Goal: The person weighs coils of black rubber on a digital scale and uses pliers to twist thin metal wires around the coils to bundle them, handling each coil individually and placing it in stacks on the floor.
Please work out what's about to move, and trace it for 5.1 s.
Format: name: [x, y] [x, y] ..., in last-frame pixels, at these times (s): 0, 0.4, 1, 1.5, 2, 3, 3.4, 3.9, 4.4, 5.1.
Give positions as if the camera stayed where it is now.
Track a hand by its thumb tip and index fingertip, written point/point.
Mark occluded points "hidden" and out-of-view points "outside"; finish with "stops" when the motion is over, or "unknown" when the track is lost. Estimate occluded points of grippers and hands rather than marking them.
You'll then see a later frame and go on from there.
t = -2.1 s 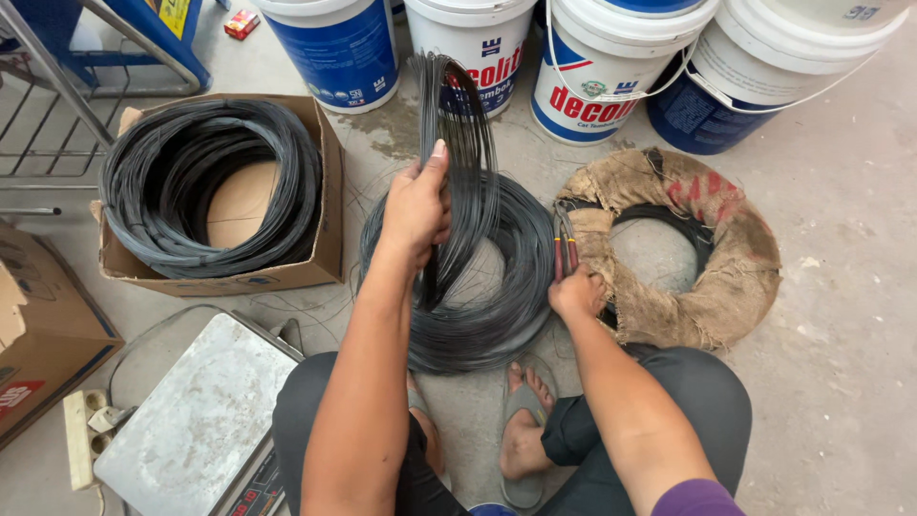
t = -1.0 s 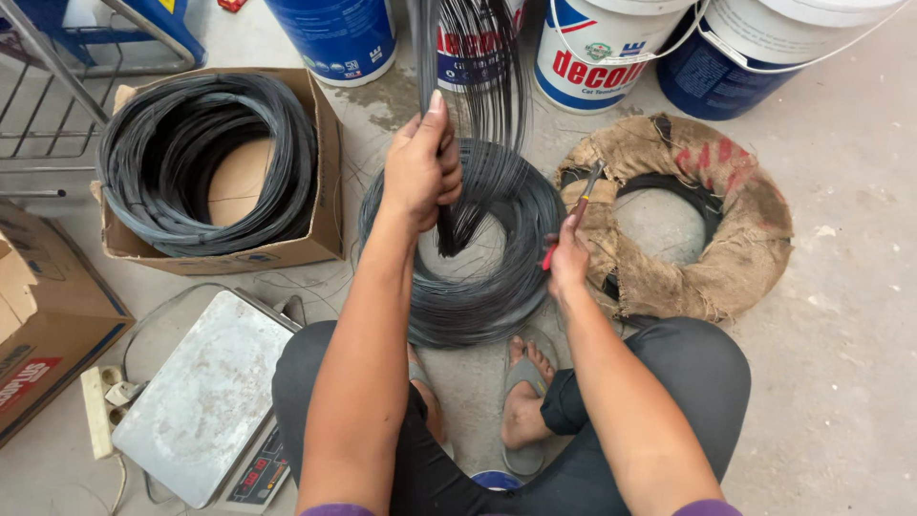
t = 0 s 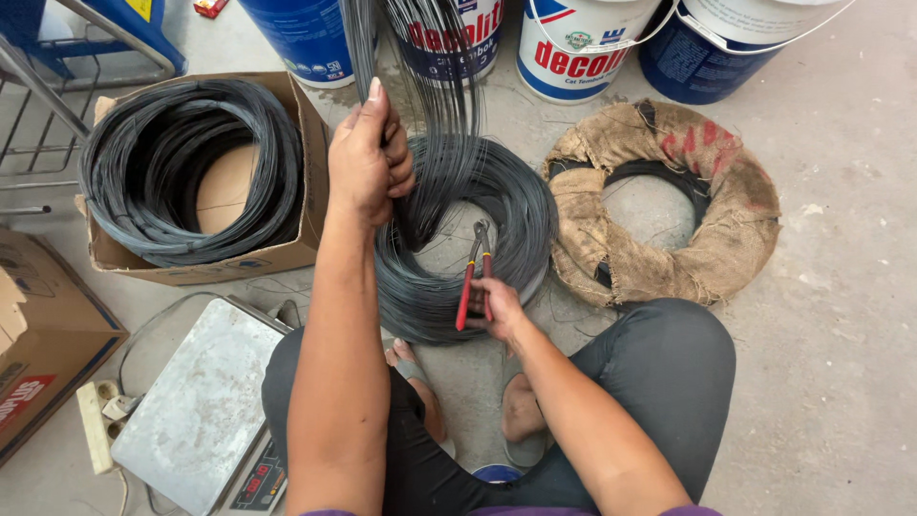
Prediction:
small black wire coil: [415, 103] [420, 110] [427, 121] [424, 124] [421, 128] [445, 124] [331, 135] [182, 302] [182, 421] [215, 402]
red-handled pliers: [476, 272] [476, 278] [473, 277] [477, 276] [495, 257] [535, 232] stops
left hand: [375, 83]/[384, 134] [370, 86]/[383, 136] [381, 89]/[390, 139] [382, 93]/[391, 141] [384, 94]/[392, 142] [415, 90]/[412, 145] [239, 172]/[251, 228] [57, 445]/[105, 449] outside [246, 478]/[261, 478]
right hand: [474, 284]/[469, 284] [472, 307]/[474, 293] [470, 309]/[471, 293] [470, 308]/[473, 290] [482, 294]/[486, 287] [449, 198]/[461, 237] [347, 229]/[352, 249] [308, 297]/[322, 301] [273, 340]/[283, 324] [297, 351]/[305, 332]

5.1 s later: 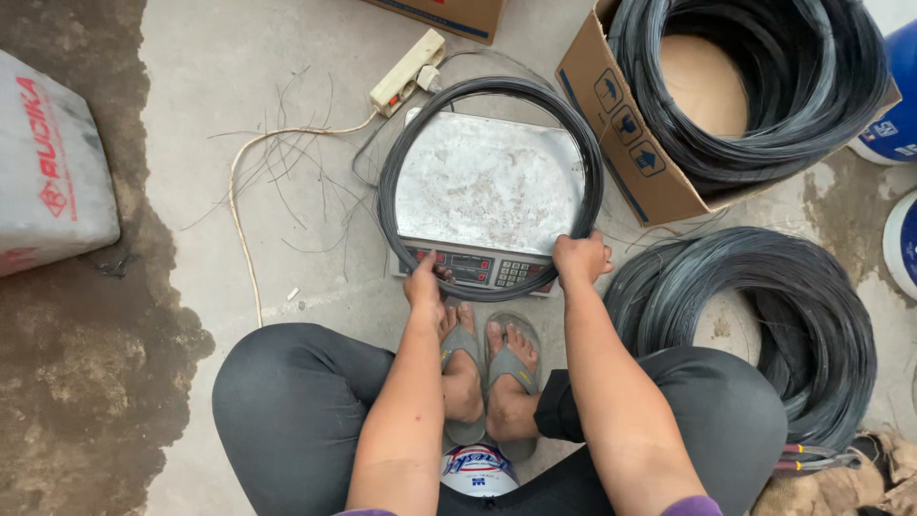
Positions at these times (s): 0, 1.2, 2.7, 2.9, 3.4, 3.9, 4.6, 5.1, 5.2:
small black wire coil: [490, 189] [488, 192] [489, 194] [490, 194] [490, 192] [498, 166] [554, 163] [617, 157] [713, 181]
left hand: [434, 252]/[438, 265] [470, 271]/[450, 282] [464, 269]/[452, 279] [463, 269]/[452, 278] [444, 256]/[445, 268] [435, 217]/[451, 248] [525, 133]/[508, 122] [635, 156]/[641, 156] [639, 156]/[640, 129]
right hand: [569, 248]/[585, 243] [546, 257]/[588, 265] [526, 259]/[547, 270] [527, 260]/[543, 272] [535, 256]/[540, 266] [556, 238]/[554, 247] [519, 257]/[536, 275] [494, 235]/[490, 243] [509, 236]/[522, 245]

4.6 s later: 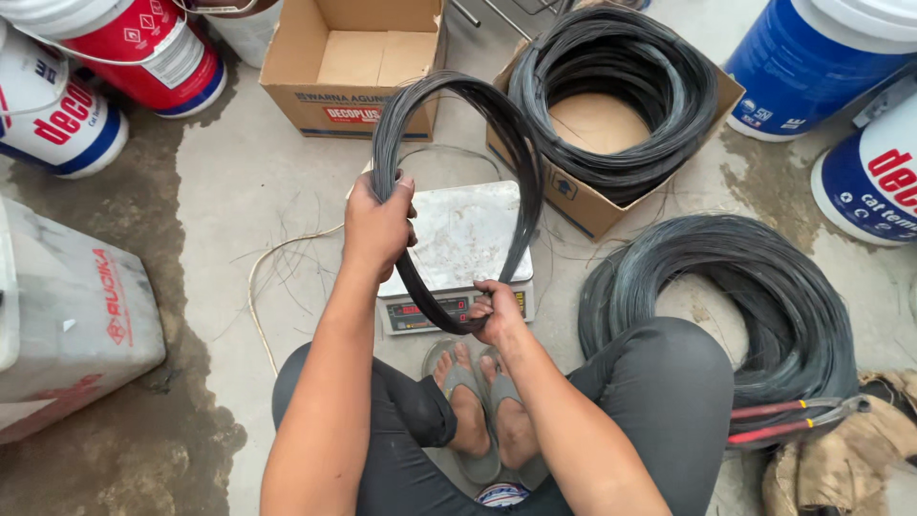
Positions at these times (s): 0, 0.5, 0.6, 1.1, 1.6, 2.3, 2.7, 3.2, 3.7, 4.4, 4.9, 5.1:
small black wire coil: [458, 201] [495, 183] [505, 170] [457, 196] [487, 220] [481, 234] [473, 234] [487, 232] [484, 237] [479, 242] [476, 238] [472, 237]
left hand: [405, 180]/[398, 178] [451, 169]/[456, 168] [448, 167]/[449, 154] [452, 181]/[456, 158] [456, 203]/[462, 178] [467, 211]/[465, 194] [429, 202]/[432, 190] [476, 218]/[471, 194] [472, 219]/[475, 195] [476, 222]/[480, 203] [460, 222]/[452, 207] [437, 219]/[431, 205]
right hand: [473, 285]/[492, 296] [447, 272]/[452, 282] [452, 266]/[475, 276] [506, 184]/[516, 84] [549, 214]/[572, 158] [512, 224]/[522, 200] [521, 209]/[525, 184] [525, 197]/[527, 151] [514, 187]/[515, 181] [507, 200]/[513, 190] [574, 200]/[560, 190] [565, 192]/[559, 187]

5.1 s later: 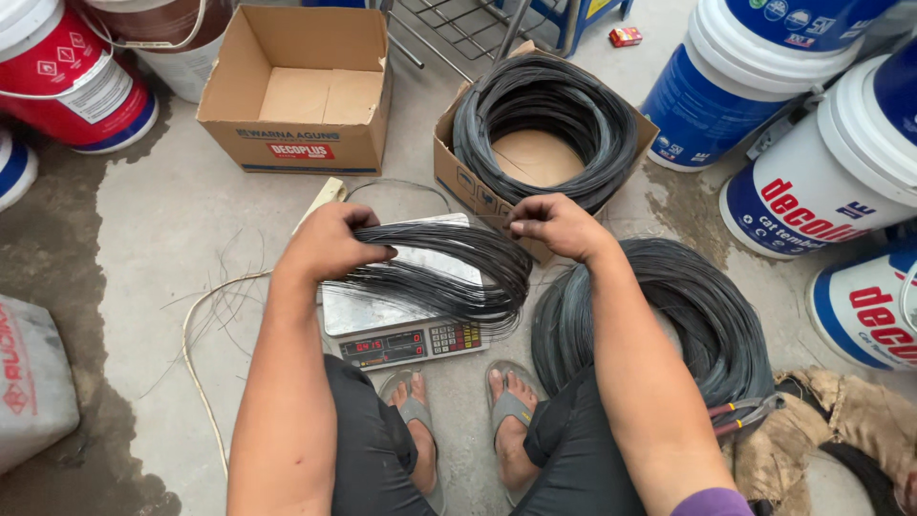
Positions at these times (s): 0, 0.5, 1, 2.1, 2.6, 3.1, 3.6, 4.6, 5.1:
small black wire coil: [423, 272] [410, 255] [404, 240] [413, 271] [415, 272] [414, 263] [417, 292] [434, 277] [434, 235]
left hand: [387, 256]/[381, 243] [357, 241]/[343, 234] [354, 228]/[338, 226] [400, 233]/[384, 239] [406, 216]/[374, 246] [398, 227]/[369, 251] [439, 252]/[435, 229] [459, 248]/[444, 238] [424, 194]/[397, 218]
right hand: [509, 227]/[503, 222] [526, 209]/[525, 197] [489, 254]/[498, 206] [517, 226]/[511, 231] [483, 258]/[485, 213] [494, 235]/[499, 212] [460, 250]/[464, 237] [476, 233]/[481, 227] [510, 208]/[500, 201]

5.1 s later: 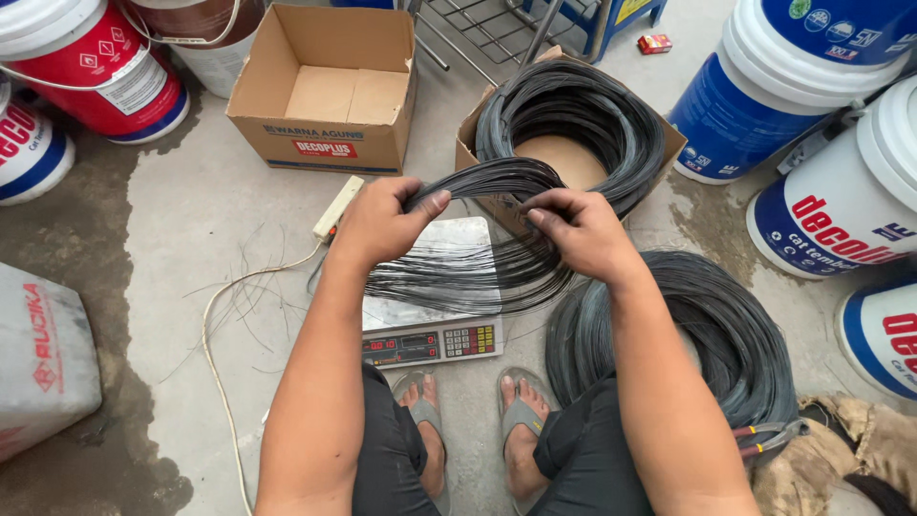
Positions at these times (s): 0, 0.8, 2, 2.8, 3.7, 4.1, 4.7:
small black wire coil: [456, 239] [452, 251] [457, 273] [461, 272] [486, 278] [512, 276] [432, 260]
left hand: [449, 198]/[420, 221] [463, 200]/[444, 222] [443, 244]/[427, 245] [473, 217]/[455, 233] [497, 231]/[482, 223] [495, 220]/[501, 207] [452, 211]/[468, 200]
right hand: [534, 215]/[524, 208] [482, 224]/[480, 248] [515, 230]/[534, 227] [493, 225]/[493, 216] [500, 198]/[496, 194] [499, 262]/[500, 262] [474, 214]/[476, 204]

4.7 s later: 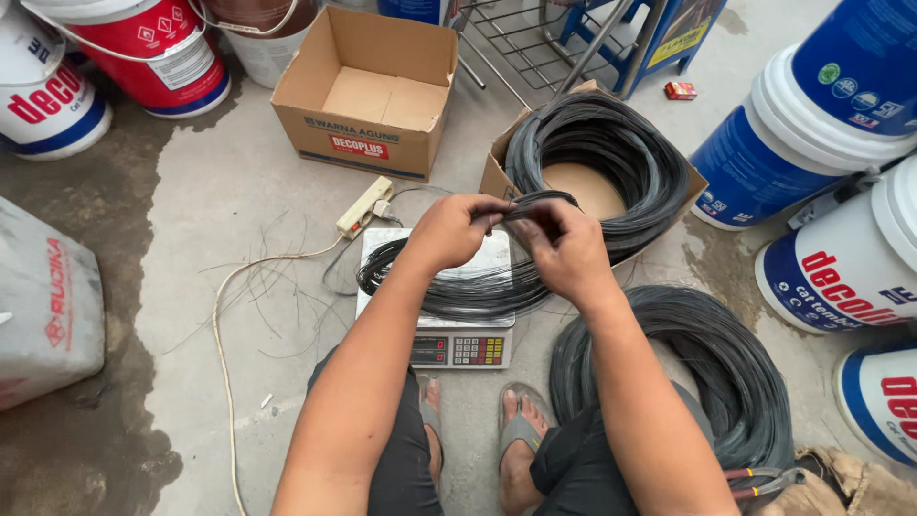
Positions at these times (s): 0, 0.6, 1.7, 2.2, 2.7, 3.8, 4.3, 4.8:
small black wire coil: [470, 261] [463, 272] [473, 264] [471, 265] [490, 276] [503, 270] [501, 284] [499, 281]
left hand: [495, 217]/[512, 209] [506, 226]/[524, 224] [509, 227]/[517, 210] [496, 232]/[500, 215] [518, 236]/[518, 238] [530, 250]/[520, 228] [526, 271]/[523, 252] [534, 258]/[520, 252]
right hand: [517, 223]/[520, 213] [544, 180]/[519, 209] [518, 237]/[506, 238] [513, 262]/[507, 264] [503, 232]/[501, 229] [539, 224]/[533, 222] [526, 249]/[521, 243] [537, 232]/[533, 233]

